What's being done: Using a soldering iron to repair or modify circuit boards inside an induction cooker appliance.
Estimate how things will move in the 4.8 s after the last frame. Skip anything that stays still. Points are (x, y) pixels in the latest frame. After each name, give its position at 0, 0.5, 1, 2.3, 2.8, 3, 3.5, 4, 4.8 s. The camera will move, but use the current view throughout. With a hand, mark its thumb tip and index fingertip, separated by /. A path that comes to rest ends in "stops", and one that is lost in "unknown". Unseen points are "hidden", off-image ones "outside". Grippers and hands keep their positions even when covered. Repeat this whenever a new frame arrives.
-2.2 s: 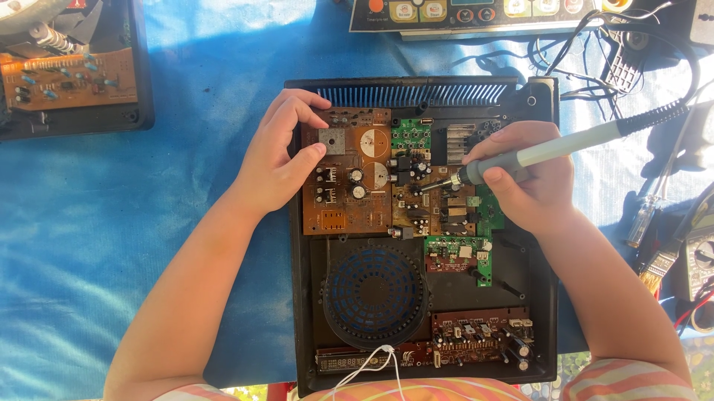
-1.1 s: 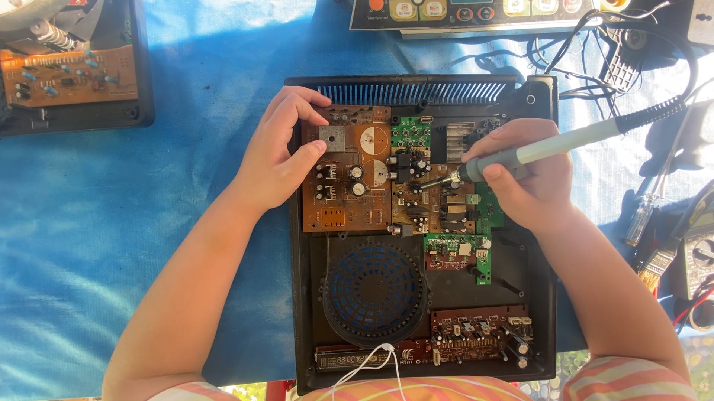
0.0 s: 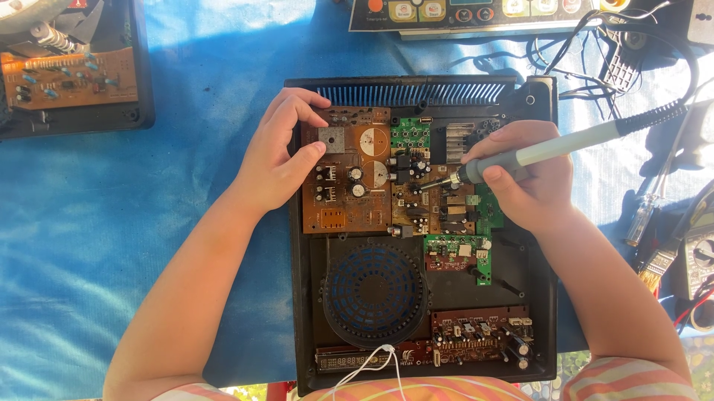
grey and pale green soldering iron: (547, 149) (547, 147) (548, 149) (550, 156) (536, 157) (541, 157) (547, 160) (540, 168) (548, 174)
right hand: (490, 166)/(493, 137) (492, 161)/(494, 135) (492, 164)/(494, 137) (493, 175)/(494, 144) (478, 182)/(481, 149) (483, 181)/(486, 149) (493, 182)/(492, 146) (482, 191)/(482, 155) (495, 193)/(494, 160)

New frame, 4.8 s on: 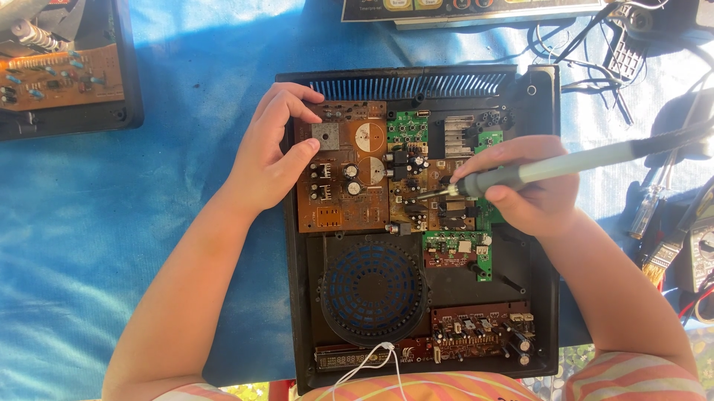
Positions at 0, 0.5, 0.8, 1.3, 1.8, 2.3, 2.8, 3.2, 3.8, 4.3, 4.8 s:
grey and pale green soldering iron: (550, 168) (608, 149) (591, 148) (584, 140) (590, 158) (573, 163) (573, 157) (579, 150) (568, 157) (576, 155) (579, 137)
right hand: (495, 189)/(494, 155) (592, 146)/(599, 115) (550, 146)/(560, 124) (535, 144)/(549, 124) (540, 169)/(555, 138) (520, 176)/(537, 142) (523, 172)/(539, 136) (536, 167)/(547, 135) (518, 169)/(534, 139) (529, 162)/(534, 131) (530, 150)/(502, 150)

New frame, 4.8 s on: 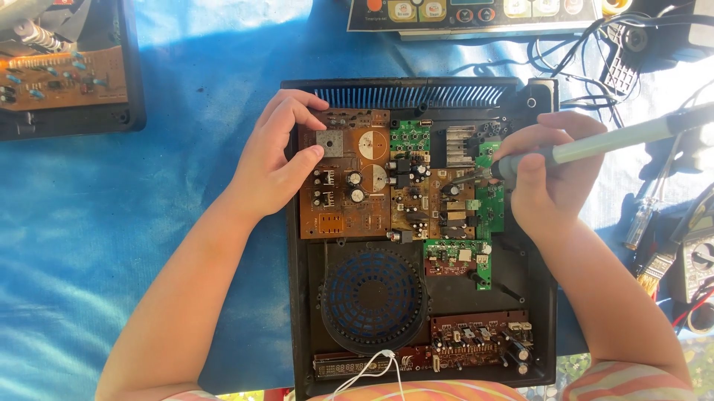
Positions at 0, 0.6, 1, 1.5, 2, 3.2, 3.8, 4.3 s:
grey and pale green soldering iron: (579, 148) (583, 140) (602, 160) (583, 179) (596, 185) (587, 199) (570, 212) (571, 211)
left hand: (316, 152)/(315, 136) (319, 152)/(320, 134) (317, 149)/(318, 131) (317, 148)/(318, 128) (323, 147)/(329, 140) (311, 150)/(317, 141) stops
right hand: (532, 160)/(503, 159) (535, 149)/(510, 152) (553, 164)/(520, 166) (524, 182)/(554, 151) (559, 195)/(518, 174) (554, 213)/(540, 161) (534, 231)/(532, 176) (539, 229)/(533, 174)

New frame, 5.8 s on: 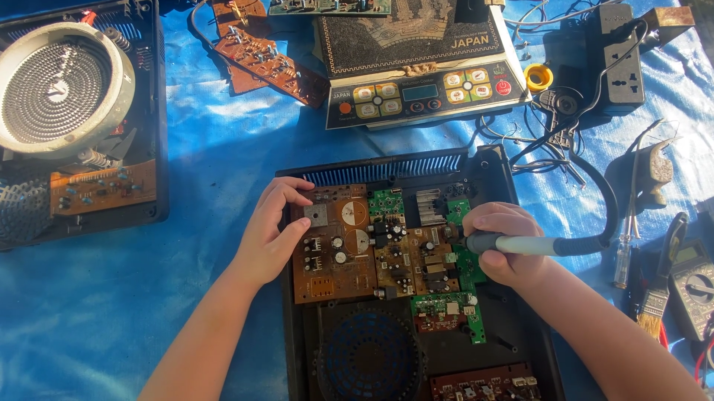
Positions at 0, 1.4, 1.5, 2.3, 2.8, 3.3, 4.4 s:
grey and pale green soldering iron: (514, 245) (509, 242) (519, 240) (519, 254) (522, 214) (536, 238) (554, 274)
right hand: (491, 263)/(481, 221) (484, 260)/(472, 219) (495, 256)/(483, 217) (493, 274)/(486, 226) (507, 229)/(482, 200) (512, 254)/(494, 221) (513, 279)/(513, 249)

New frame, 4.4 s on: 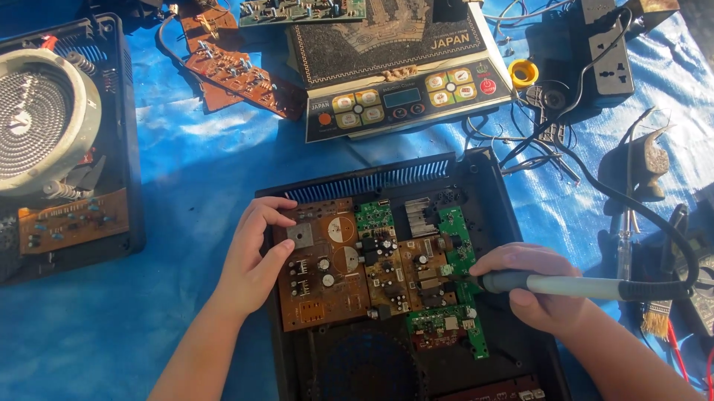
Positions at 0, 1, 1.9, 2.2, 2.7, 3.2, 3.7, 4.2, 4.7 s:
grey and pale green soldering iron: (552, 285) (558, 326) (555, 257) (578, 256) (587, 263) (587, 260) (584, 259) (582, 257) (574, 254)
right hand: (509, 291)/(508, 260) (528, 335)/(511, 298) (524, 266)/(516, 239) (554, 260)/(506, 265) (564, 267)/(552, 234) (566, 262)/(558, 228) (558, 257)/(521, 240) (555, 258)/(550, 227) (544, 253)/(514, 235)

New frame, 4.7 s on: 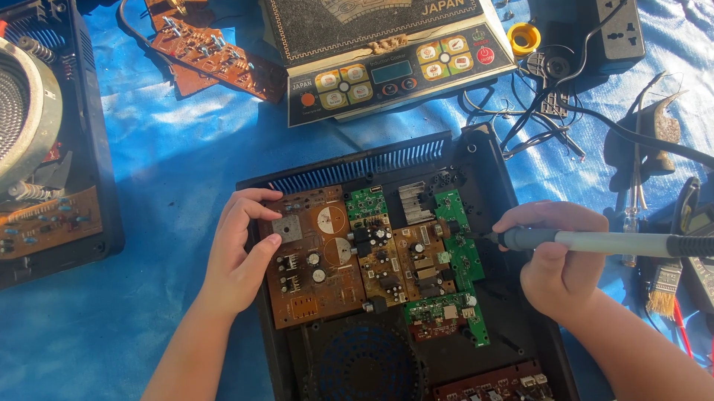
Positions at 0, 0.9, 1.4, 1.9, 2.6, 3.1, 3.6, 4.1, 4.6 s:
grey and pale green soldering iron: (583, 242) (583, 230) (592, 234) (590, 236) (591, 239) (574, 235) (576, 228) (606, 238) (586, 234)
right hand: (551, 242)/(516, 220) (553, 231)/(523, 211) (568, 234)/(539, 208) (561, 236)/(534, 210) (576, 237)/(530, 251) (554, 235)/(520, 244) (562, 230)/(521, 237) (592, 236)/(530, 239) (555, 235)/(511, 229)

